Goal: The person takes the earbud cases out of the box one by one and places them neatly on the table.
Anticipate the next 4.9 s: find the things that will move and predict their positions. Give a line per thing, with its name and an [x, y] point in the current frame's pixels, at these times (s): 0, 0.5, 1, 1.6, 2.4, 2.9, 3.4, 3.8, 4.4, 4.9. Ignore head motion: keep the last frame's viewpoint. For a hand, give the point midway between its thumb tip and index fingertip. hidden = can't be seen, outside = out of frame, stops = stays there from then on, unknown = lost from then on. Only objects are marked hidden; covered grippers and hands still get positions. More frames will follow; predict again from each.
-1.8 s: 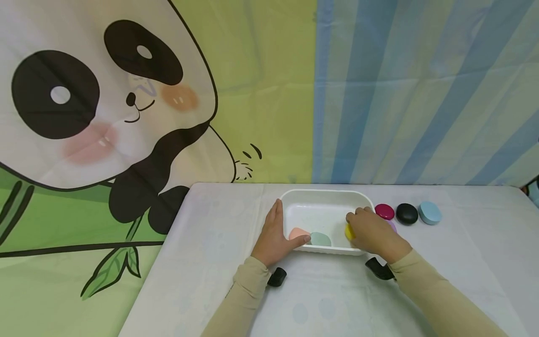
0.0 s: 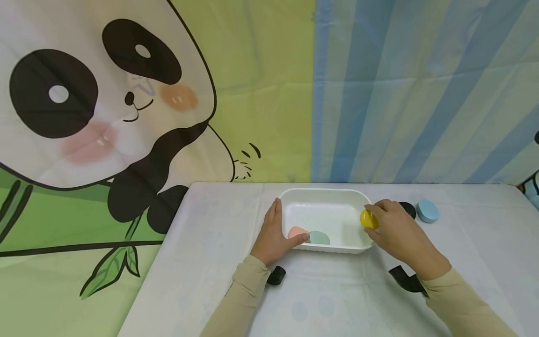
yellow earbud case: [369, 219] [383, 220] [394, 222] [404, 226] [404, 232] stops
right hand: [366, 222] [379, 223] [389, 226] [402, 229] [402, 235] [401, 234] [385, 222] [367, 218] [340, 222] [321, 227]

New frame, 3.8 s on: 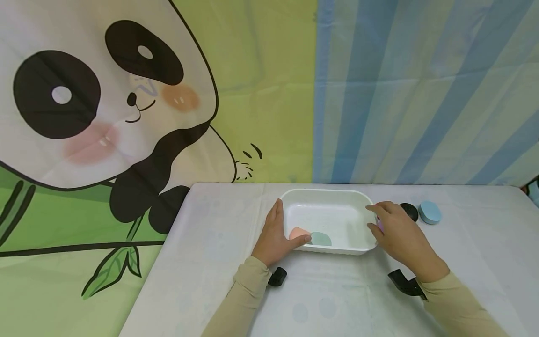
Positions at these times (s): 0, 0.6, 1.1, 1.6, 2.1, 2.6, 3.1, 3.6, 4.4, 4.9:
mint green earbud case: [321, 240] [321, 240] [321, 240] [320, 235] [320, 235] [322, 233] [334, 231] [346, 226] [370, 223] [384, 224]
right hand: [369, 219] [341, 223] [323, 228] [316, 236] [313, 239] [316, 237] [327, 231] [340, 227] [365, 225] [378, 226]

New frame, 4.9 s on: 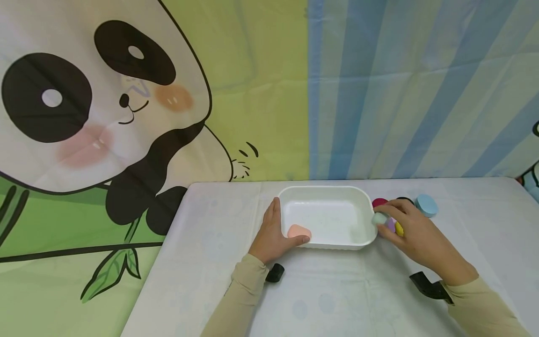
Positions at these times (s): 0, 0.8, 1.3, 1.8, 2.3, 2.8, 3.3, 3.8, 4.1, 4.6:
mint green earbud case: [381, 220] [419, 223] [429, 227] [432, 231] stops
right hand: [375, 222] [415, 228] [428, 233] [428, 235] [436, 236] [440, 231] [398, 217] [357, 211] [337, 213] [313, 217]

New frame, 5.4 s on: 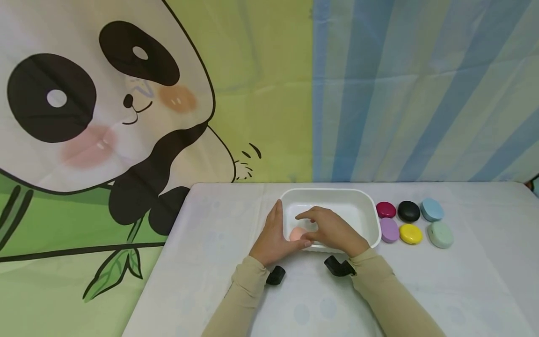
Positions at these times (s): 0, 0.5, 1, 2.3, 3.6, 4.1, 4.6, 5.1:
peach pink earbud case: [299, 235] [301, 234] [301, 232] [320, 217] [377, 229] [399, 240] [400, 252] [396, 260]
right hand: [298, 230] [300, 236] [300, 232] [320, 220] [379, 234] [404, 248] [403, 259] [399, 265]

